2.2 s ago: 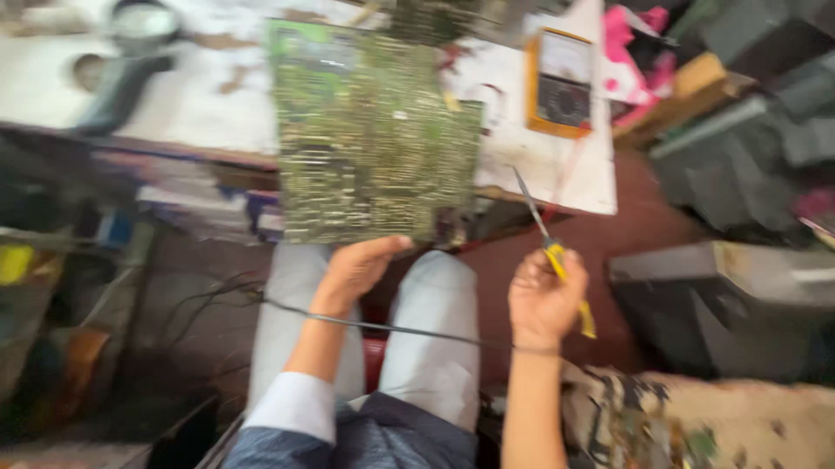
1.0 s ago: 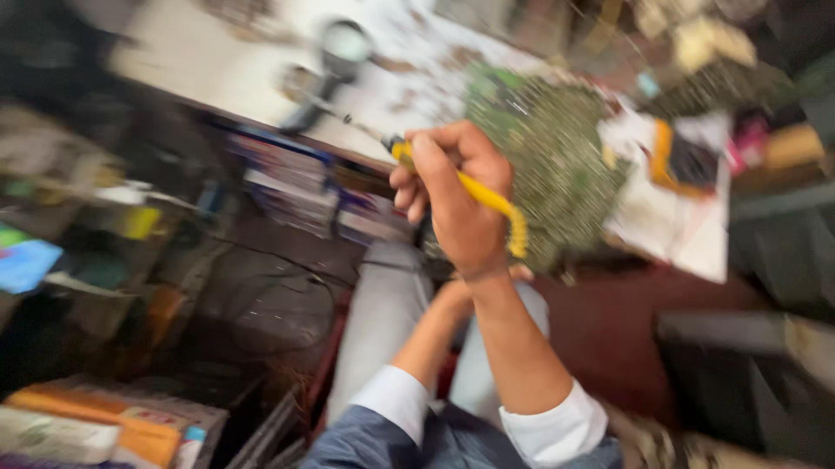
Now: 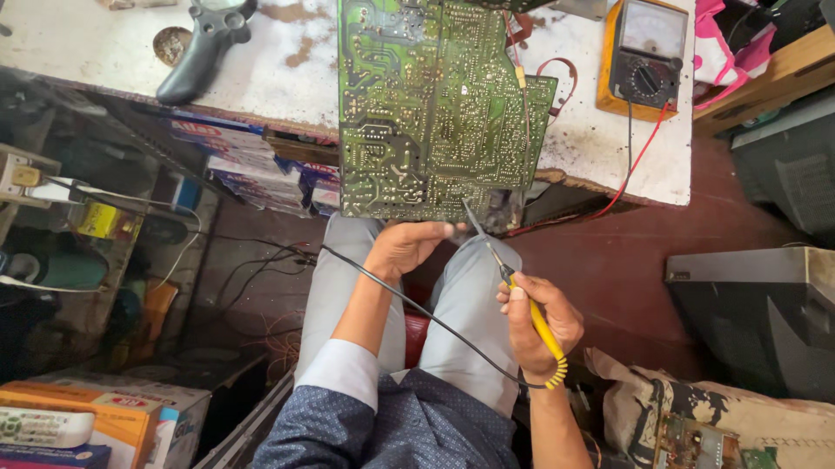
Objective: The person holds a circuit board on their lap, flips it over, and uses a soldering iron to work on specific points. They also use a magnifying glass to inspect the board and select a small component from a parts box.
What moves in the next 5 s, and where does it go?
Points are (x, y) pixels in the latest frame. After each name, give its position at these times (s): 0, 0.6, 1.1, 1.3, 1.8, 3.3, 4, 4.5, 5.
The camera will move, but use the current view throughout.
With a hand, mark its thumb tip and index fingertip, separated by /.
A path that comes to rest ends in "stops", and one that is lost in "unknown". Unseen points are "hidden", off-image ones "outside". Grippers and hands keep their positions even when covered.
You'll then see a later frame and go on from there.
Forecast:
yellow-handled soldering iron: (514, 283) (523, 278) (519, 277) (521, 277) (519, 277) (523, 274) (522, 279) (602, 254) (525, 275)
left hand: (447, 229)/(456, 210) (428, 198)/(447, 188) (437, 192)/(450, 188) (435, 191)/(449, 190) (432, 190)/(445, 186) stops
right hand: (518, 289)/(517, 278) (539, 281)/(531, 272) (537, 278)/(528, 271) (539, 276)/(528, 270) (537, 275)/(528, 274) (543, 273)/(532, 270) (544, 283)/(534, 278) (617, 251)/(602, 252) (546, 275)/(536, 274)

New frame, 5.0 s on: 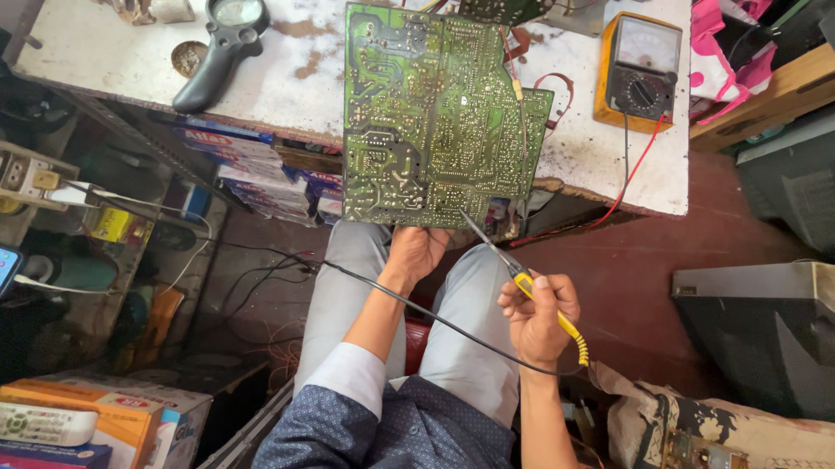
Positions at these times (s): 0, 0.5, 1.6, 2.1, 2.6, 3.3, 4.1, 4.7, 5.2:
yellow-handled soldering iron: (523, 281) (522, 280) (507, 290) (508, 292) (506, 292) (502, 291) (494, 292) stops
right hand: (544, 281)/(534, 280) (541, 279)/(532, 283) (518, 295)/(515, 286) (516, 296)/(515, 289) (509, 296)/(510, 289) (503, 297)/(505, 287) (492, 296)/(499, 288) stops

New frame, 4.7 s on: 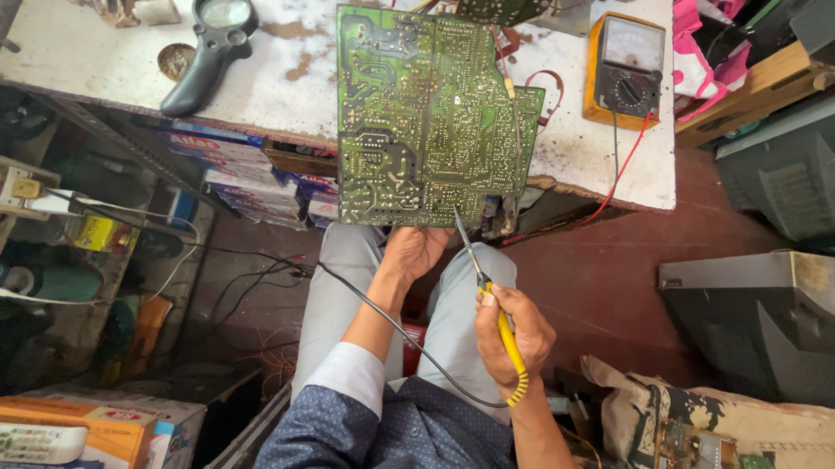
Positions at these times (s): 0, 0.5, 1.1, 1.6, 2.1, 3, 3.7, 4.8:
yellow-handled soldering iron: (489, 290) (486, 291) (484, 294) (485, 292) (502, 299) (586, 237) (585, 266) (485, 296)
large green circuit board: (433, 121) (434, 121) (434, 120) (432, 122) (433, 120) (443, 107) (432, 127) (429, 128)
left hand: (432, 203)/(440, 199) (432, 202)/(440, 196) (430, 200)/(440, 196) (429, 199)/(443, 194) (429, 201)/(442, 197) (423, 187)/(426, 177) (427, 205)/(432, 196) (424, 237)/(433, 230)
right hand: (489, 296)/(493, 287) (487, 298)/(491, 287) (485, 299)/(490, 291) (484, 298)/(490, 288) (505, 306)/(508, 296) (601, 235)/(584, 233) (606, 268)/(588, 263) (488, 303)/(489, 294)

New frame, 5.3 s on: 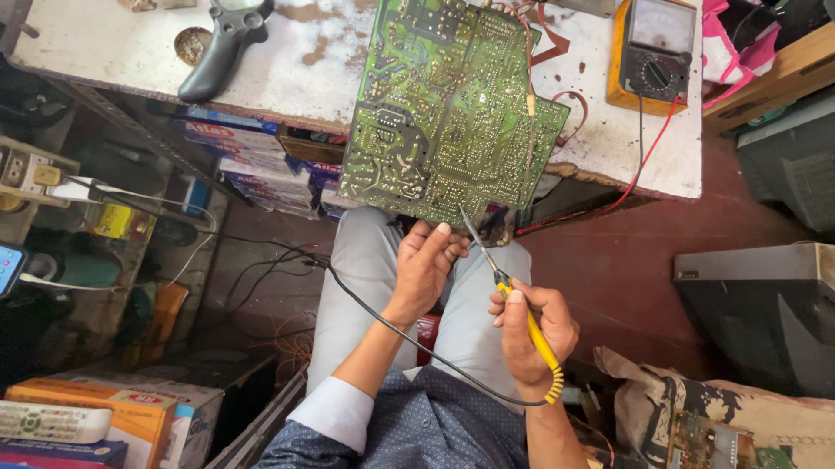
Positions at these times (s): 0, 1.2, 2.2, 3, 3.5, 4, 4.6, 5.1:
yellow-handled soldering iron: (506, 290) (633, 247) (502, 294) (536, 253) outside (13, 21) (40, 64) (40, 64)
black magnifying glass: (228, 38) (228, 38) (228, 38) (228, 38) (228, 38) (228, 38) (229, 17) (240, 93)
small dark capacitor: hidden hidden hidden hidden hidden hidden (170, 233) (224, 229)
left hand: (441, 227)/(451, 222) (442, 233)/(450, 226) (439, 230)/(447, 227) (428, 316)/(436, 313) (282, 317)/(295, 308) (213, 293)/(209, 286) (169, 240)/(161, 223) (219, 235)/(214, 217)
right hand: (517, 293)/(513, 285) (650, 240)/(636, 249) (507, 296)/(507, 282) (566, 250)/(558, 233) (79, 81)/(63, 50) (118, 51)/(91, 14) (206, 30)/outside (264, 139)/(243, 119)

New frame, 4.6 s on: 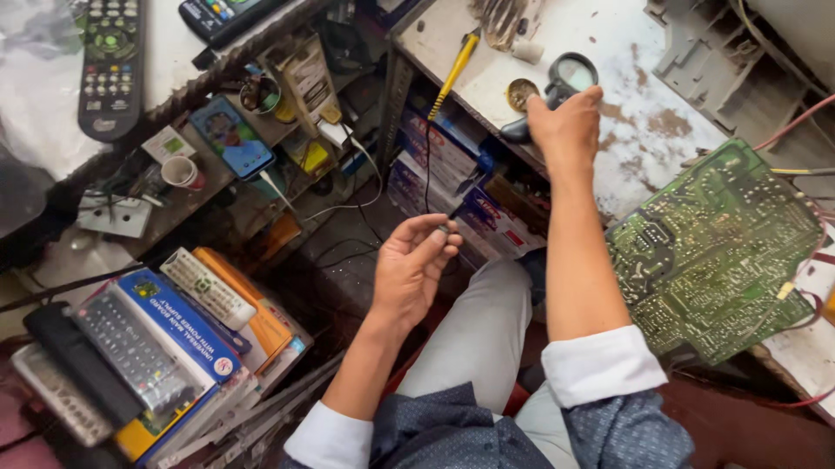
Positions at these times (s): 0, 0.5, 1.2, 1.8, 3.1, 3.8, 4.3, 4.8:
black magnifying glass: (558, 96) (616, 187) (603, 392) (617, 408) (617, 408) (613, 395) (690, 176) (587, 98)
small dark capacitor: (444, 229) (479, 247) (530, 282) (573, 311) (567, 308) (556, 231) (554, 197) (553, 166)
left hand: (440, 234)/(441, 218) (476, 252)/(478, 235) (575, 317)/(577, 305) (577, 320)/(582, 308) (567, 310)/(577, 313) (560, 237)/(563, 228) (560, 146)/(568, 136) (555, 138)/(562, 129)
right hand: (535, 96)/(587, 91) (612, 227)/(593, 199) (573, 405)/(642, 378) (581, 419)/(656, 396) (578, 417)/(655, 395) (576, 404)/(656, 380) (688, 194)/(759, 162) (585, 101)/(625, 81)

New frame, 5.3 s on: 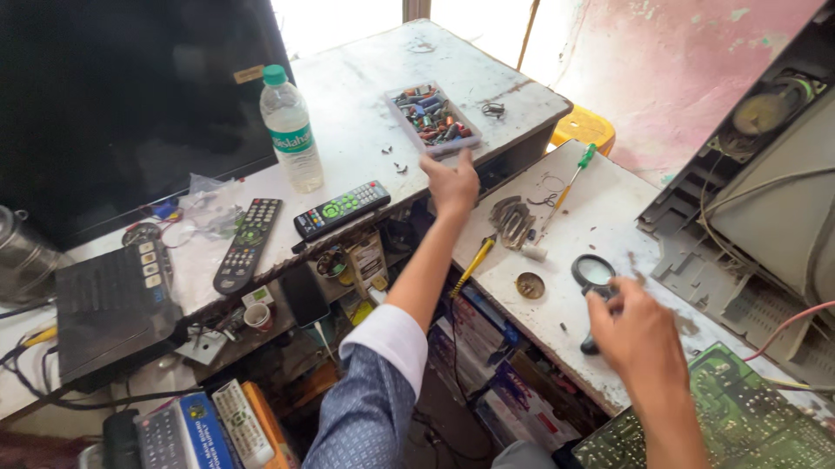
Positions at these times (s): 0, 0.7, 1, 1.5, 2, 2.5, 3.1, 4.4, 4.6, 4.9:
clear plastic box of components: (432, 119) (431, 119) (430, 114) (452, 110) outside outside outside outside outside outside
left hand: (468, 143)/(423, 148) (426, 135)/(414, 142) (423, 130)/(423, 138) (415, 139)/(426, 142) outside/(476, 459) outside outside outside outside outside
right hand: (593, 300)/(612, 287) (604, 432)/(603, 407) (598, 448)/(578, 418) (616, 446)/(623, 428) outside outside outside outside outside outside

